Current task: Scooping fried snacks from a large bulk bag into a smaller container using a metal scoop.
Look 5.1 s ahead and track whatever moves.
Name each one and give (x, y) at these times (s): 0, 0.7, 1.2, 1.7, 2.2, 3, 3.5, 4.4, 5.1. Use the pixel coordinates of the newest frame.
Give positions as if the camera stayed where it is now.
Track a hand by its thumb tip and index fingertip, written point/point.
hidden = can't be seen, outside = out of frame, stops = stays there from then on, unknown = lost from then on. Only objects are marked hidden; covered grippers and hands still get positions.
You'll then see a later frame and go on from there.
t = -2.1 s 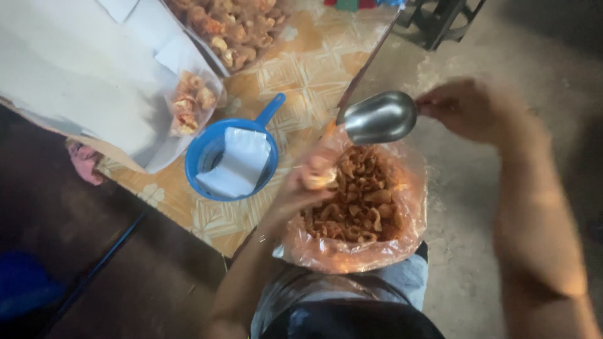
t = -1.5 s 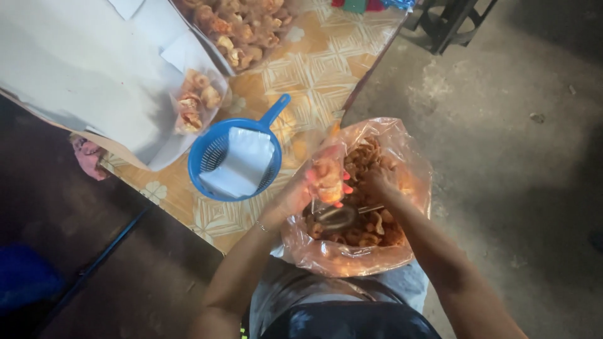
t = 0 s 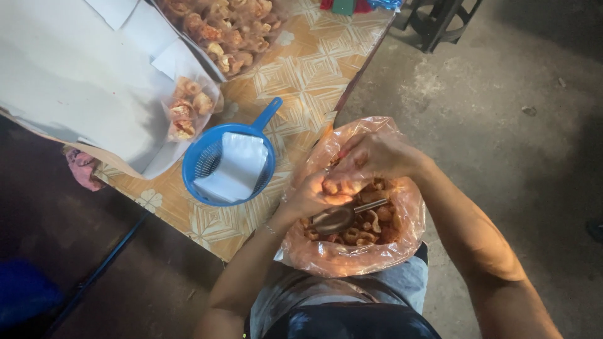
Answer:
metal scoop: (334, 219) (334, 219) (334, 219) (334, 219) (334, 219) (334, 219) (334, 219) (353, 199) (330, 218)
small clear plastic snack bag: (337, 184) (298, 169) (305, 171) (328, 187) (349, 205) (342, 209) (316, 174) (165, 90) (171, 88)
left hand: (342, 198)/(343, 178) (318, 181)/(304, 165) (326, 191)/(310, 164) (331, 218)/(332, 174) (336, 225)/(348, 211) (343, 225)/(357, 211) (323, 175)/(328, 171) (188, 87)/(157, 77) (219, 183)/(221, 178)
right hand: (349, 184)/(349, 173) (339, 178)/(345, 177) (332, 183)/(337, 179) (375, 135)/(375, 125) (362, 192)/(355, 194) (352, 211)/(352, 213) (332, 174)/(330, 163) (384, 197)/(370, 180) (345, 214)/(341, 210)

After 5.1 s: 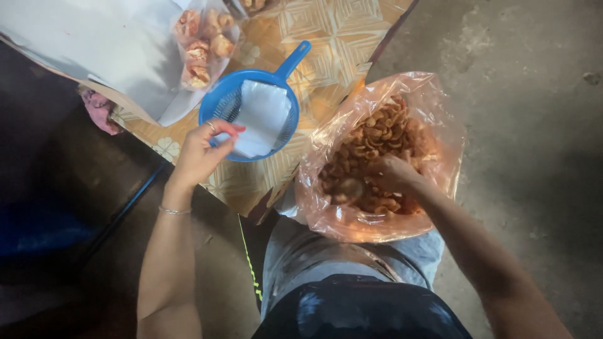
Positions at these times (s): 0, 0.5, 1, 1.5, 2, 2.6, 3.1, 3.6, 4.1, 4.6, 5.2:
metal scoop: (351, 187) (344, 187) (368, 153) (380, 149) (375, 133) (360, 167) (336, 178) (376, 151) (408, 150) (408, 133) (401, 137)
small clear plastic snack bag: (243, 139) (244, 91) (320, 62) (369, 142) (338, 132) (338, 116) (337, 131) (348, 157) (357, 178) (371, 172) (325, 173)
left hand: (237, 142)/(240, 137) (234, 82)/(226, 79) (298, 52)/(280, 42) (363, 120)/(327, 132) (336, 118)/(329, 114) (326, 116)/(320, 111) (331, 122)/(321, 117) (339, 155)/(335, 146) (362, 181)/(362, 173) (383, 166)/(384, 157) (317, 166)/(343, 118)
right hand: (366, 184)/(363, 179) (362, 189)/(356, 186) (395, 155)/(387, 150) (414, 138)/(402, 146) (396, 139)/(395, 139) (379, 160)/(380, 156) (357, 184)/(354, 179) (401, 154)/(400, 145) (446, 145)/(438, 139) (431, 104)/(415, 107) (448, 119)/(440, 117)

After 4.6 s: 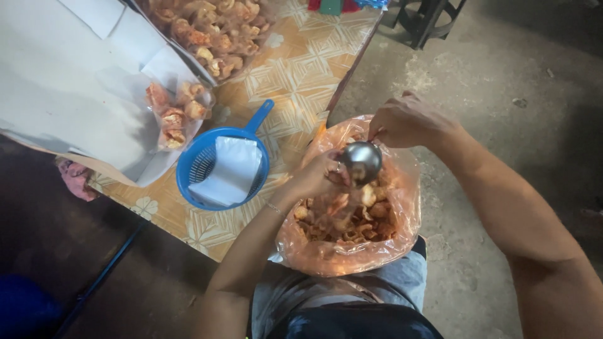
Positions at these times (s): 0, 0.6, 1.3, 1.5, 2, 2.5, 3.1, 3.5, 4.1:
metal scoop: (359, 162) (362, 164) (337, 198) (331, 205) (316, 220) (311, 219) (321, 203) (312, 209) (316, 222)
small clear plastic snack bag: (336, 201) (295, 200) (148, 160) stops
small clear plastic snack bag: hidden hidden hidden hidden (223, 181) (214, 154) (222, 128) (223, 147) (228, 127)
left hand: (348, 194)/(348, 185) (284, 200)/(300, 155) (183, 159)/(181, 155) (213, 195)/(217, 186) (214, 199)/(213, 192) (203, 140)/(193, 136) (217, 115)/(207, 109) (211, 124)/(204, 134) (219, 123)/(214, 131)
right hand: (377, 136)/(365, 140) (395, 147)/(389, 146) (355, 190)/(350, 183) (350, 194)/(345, 187) (327, 211)/(324, 205) (323, 218)/(319, 213) (346, 198)/(341, 192) (330, 203)/(325, 197) (317, 223)/(313, 218)

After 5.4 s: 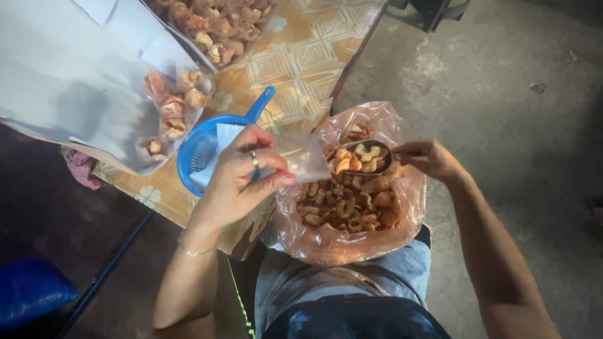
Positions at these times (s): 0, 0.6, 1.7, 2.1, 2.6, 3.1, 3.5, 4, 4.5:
metal scoop: (362, 158) (374, 158) (382, 146) (355, 180) (334, 189) (328, 207) (328, 213) stops
small clear plastic snack bag: (306, 162) (338, 180) (237, 135) (135, 129) (93, 73) (145, 135) (149, 140) stops
small clear plastic snack bag: hidden hidden hidden hidden hidden hidden hidden (229, 167) (214, 154)
left hand: (291, 177)/(288, 173) (335, 198)/(335, 190) (233, 133)/(231, 117) (116, 100)/(121, 92) (88, 63)/(80, 65) (172, 143)/(170, 140) (219, 184)/(222, 175) (254, 198)/(251, 186) (199, 137)/(190, 131)
right hand: (397, 160)/(392, 154) (412, 151)/(400, 145) (423, 135)/(417, 127) (379, 174)/(373, 167) (357, 185)/(354, 179) (346, 191)/(345, 190) (343, 199)/(342, 193) (343, 209)/(338, 203) (339, 210)/(331, 203)

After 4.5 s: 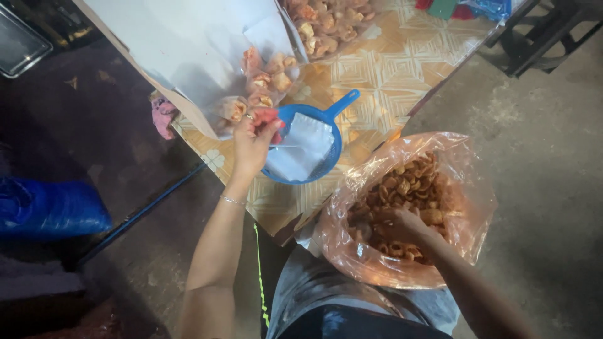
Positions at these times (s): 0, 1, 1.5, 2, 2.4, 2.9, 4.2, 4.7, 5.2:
metal scoop: (363, 229) (367, 218) (376, 219) (391, 216) (404, 213) (454, 207) (442, 219) (409, 213) (398, 210)
small clear plastic snack bag: (290, 141) (370, 153) (366, 153) (371, 175) (399, 161) (392, 154) (385, 165) (393, 169) (386, 177)
left hand: (282, 122)/(276, 114) (362, 144)/(355, 144) (368, 158)/(358, 156) (361, 181)/(356, 179) (393, 178)/(383, 172) (388, 171)/(381, 163) (382, 167)/(368, 158) (382, 172)/(376, 161) (371, 182)/(371, 177)
right hand: (379, 230)/(373, 221) (397, 168)/(400, 146) (407, 221)/(407, 222) (437, 162)/(442, 161) (421, 222)/(423, 215) (451, 214)/(450, 220) (464, 219)/(458, 220) (431, 213)/(426, 202) (424, 214)/(422, 209)

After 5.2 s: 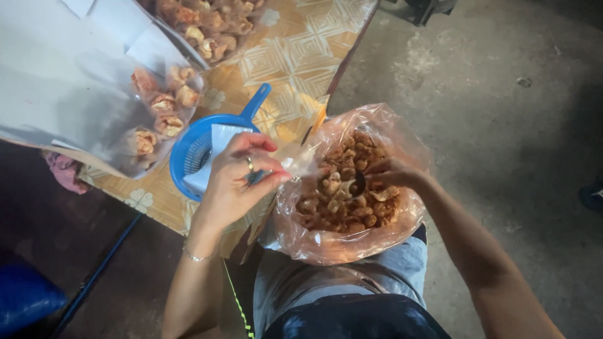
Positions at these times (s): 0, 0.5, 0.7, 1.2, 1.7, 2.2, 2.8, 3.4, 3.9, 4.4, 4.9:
metal scoop: (343, 184) (360, 158) (366, 152) (361, 157) (356, 148) (355, 151) (356, 178) (336, 207) (336, 207) (336, 207) (336, 201)
small clear plastic snack bag: (298, 165) (329, 185) (337, 189) (338, 192) (334, 187) (329, 191) (331, 189) (339, 161) (349, 169) (330, 173) (121, 77)
left hand: (287, 174)/(283, 169) (322, 187)/(319, 181) (337, 192)/(336, 184) (348, 187)/(346, 179) (348, 182)/(346, 173) (346, 185)/(341, 181) (338, 191)/(334, 187) (350, 198)/(339, 133) (347, 209)/(336, 169) (343, 190)/(340, 132) (131, 57)/(127, 51)
right hand: (366, 180)/(364, 175) (392, 155)/(384, 150) (399, 141)/(391, 134) (378, 135)/(369, 133) (369, 125)/(360, 128) (366, 127)/(358, 130) (377, 167)/(365, 154) (346, 145)/(346, 143) (367, 161)/(362, 156) (412, 117)/(385, 113) (358, 196)/(352, 193)

